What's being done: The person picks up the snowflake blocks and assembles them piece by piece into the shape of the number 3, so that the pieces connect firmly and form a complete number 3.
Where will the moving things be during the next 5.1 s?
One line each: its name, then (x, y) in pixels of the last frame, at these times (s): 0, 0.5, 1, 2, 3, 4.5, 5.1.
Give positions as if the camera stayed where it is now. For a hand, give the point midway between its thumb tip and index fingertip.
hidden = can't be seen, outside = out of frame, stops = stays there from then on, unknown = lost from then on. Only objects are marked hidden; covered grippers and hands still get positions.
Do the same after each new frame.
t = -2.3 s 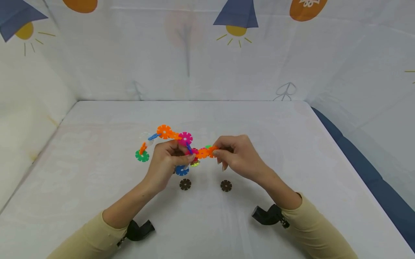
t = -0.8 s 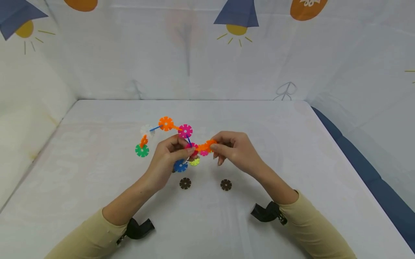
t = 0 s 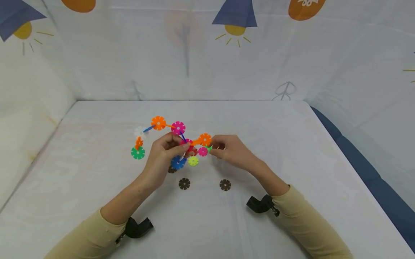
pink snowflake block: (203, 152) (203, 152) (202, 159) (206, 163) (213, 134) (213, 136) (213, 138)
right hand: (210, 152) (206, 158) (201, 160) (206, 167) (212, 138) stops

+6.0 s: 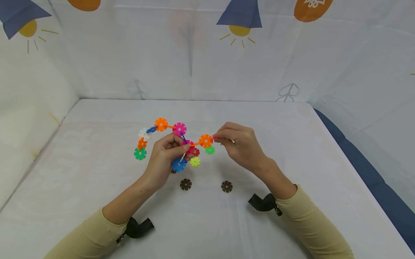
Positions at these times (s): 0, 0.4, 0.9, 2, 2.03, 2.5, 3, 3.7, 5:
multicolored snowflake block chain: (179, 129) (179, 128) (176, 126) (174, 130) (174, 130) (174, 130) (175, 129) (176, 129) (187, 146)
orange snowflake block: (206, 141) (206, 139) (204, 136) (204, 133) (203, 133) (203, 133) (204, 133) (205, 134) (207, 141)
left hand: (185, 146) (185, 145) (185, 144) (186, 145) (186, 145) (185, 145) (186, 145) (187, 145) (197, 162)

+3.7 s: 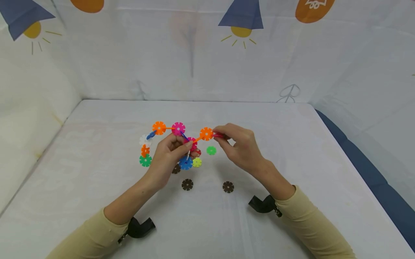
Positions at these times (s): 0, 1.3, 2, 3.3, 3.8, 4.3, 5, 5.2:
multicolored snowflake block chain: (178, 129) (189, 146) (189, 149) (180, 154) (181, 156) (181, 161) (181, 168) (182, 170)
orange snowflake block: (207, 134) (209, 142) (206, 145) (198, 150) (197, 149) (195, 152) (196, 154) (196, 155)
pink snowflake block: (219, 135) (216, 139) (212, 143) (207, 148) (204, 147) (204, 150) stops
left hand: (189, 145) (199, 162) (195, 166) (196, 155) (197, 154) (195, 155) stops
right hand: (213, 137) (212, 140) (210, 145) (205, 152) (204, 148) (204, 152) stops

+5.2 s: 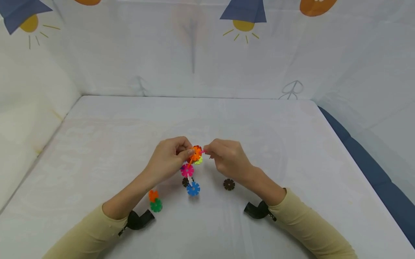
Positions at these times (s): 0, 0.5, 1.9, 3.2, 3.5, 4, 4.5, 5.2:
multicolored snowflake block chain: (182, 168) (182, 167) (172, 168) (171, 166) (167, 167) (168, 168) (169, 167) (171, 167)
pink snowflake block: (204, 150) (203, 151) (201, 144) (199, 141) (199, 145) (201, 147) (200, 144) (202, 143)
brown snowflake block: (187, 182) (187, 182) (187, 182) (187, 182) (187, 182) (193, 177) (200, 167) (212, 138)
yellow snowflake block: (198, 161) (198, 161) (200, 160) (182, 191) stops
left hand: (193, 154) (194, 155) (195, 149) (192, 146) (192, 149) stops
right hand: (205, 153) (204, 154) (201, 168) (197, 175) (190, 185) (196, 183) (198, 167) (213, 137)

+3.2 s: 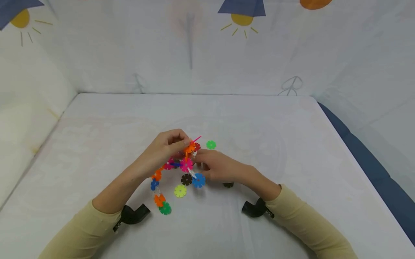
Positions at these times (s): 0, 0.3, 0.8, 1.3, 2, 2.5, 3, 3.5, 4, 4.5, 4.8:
multicolored snowflake block chain: (169, 165) (164, 167) (166, 167) (167, 166) (169, 166) (170, 166) (170, 166) (170, 167) (172, 166) (172, 167) (173, 173)
orange snowflake block: (191, 147) (190, 151) (191, 152) (190, 150) (193, 150) (193, 150) (192, 149) (191, 150) (189, 151) (192, 150) (192, 156)
brown snowflake block: (187, 180) (187, 180) (191, 176) (198, 166) (210, 136) (210, 137) (210, 138) (208, 140) stops
left hand: (190, 144) (190, 148) (191, 150) (191, 148) (193, 148) (194, 148) (193, 150) (193, 150) (192, 152) (194, 152) (197, 148)
right hand: (195, 173) (189, 184) (194, 182) (197, 166) (211, 136) (212, 135) (211, 136) (208, 139) stops

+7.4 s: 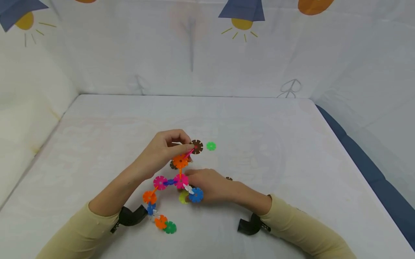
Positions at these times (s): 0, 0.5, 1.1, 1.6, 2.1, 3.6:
yellow snowflake block: (185, 197) (190, 200) (195, 192) (199, 185) (209, 160) (211, 147)
right hand: (184, 200) (188, 202) (195, 192) (199, 184) (212, 160) (211, 148)

